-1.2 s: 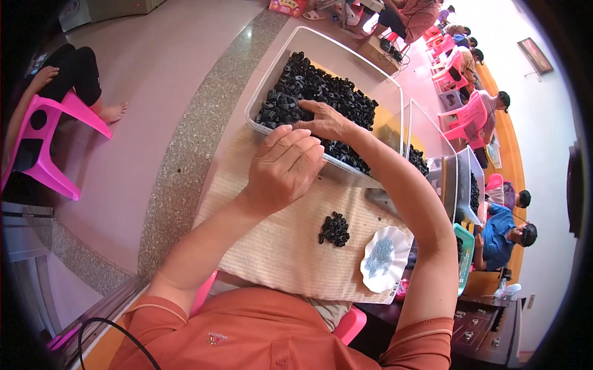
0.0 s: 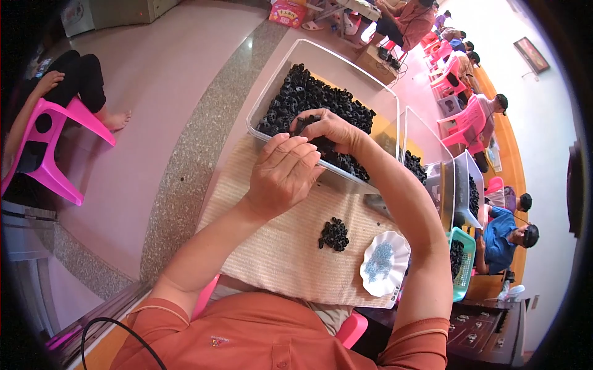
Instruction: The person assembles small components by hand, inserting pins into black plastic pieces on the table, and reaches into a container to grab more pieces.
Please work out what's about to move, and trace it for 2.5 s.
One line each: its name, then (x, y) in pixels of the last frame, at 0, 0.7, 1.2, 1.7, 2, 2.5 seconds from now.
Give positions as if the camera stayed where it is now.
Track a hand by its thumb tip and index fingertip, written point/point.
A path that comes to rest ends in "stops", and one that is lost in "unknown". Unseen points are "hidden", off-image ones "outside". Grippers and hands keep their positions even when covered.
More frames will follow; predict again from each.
handful of black plastic pieces: (313, 133) (343, 103) (341, 100) (347, 102) (347, 100) (343, 106)
left hand: (318, 166)/(316, 154) (328, 76)/(307, 76) (322, 66)/(339, 72) (329, 71)/(346, 74) (334, 70)/(347, 71) (332, 77)/(343, 82)
right hand: (301, 138)/(292, 132) (331, 89)/(329, 83) (340, 76)/(339, 72) (356, 75)/(353, 70) (357, 75)/(350, 73) (346, 80)/(343, 81)

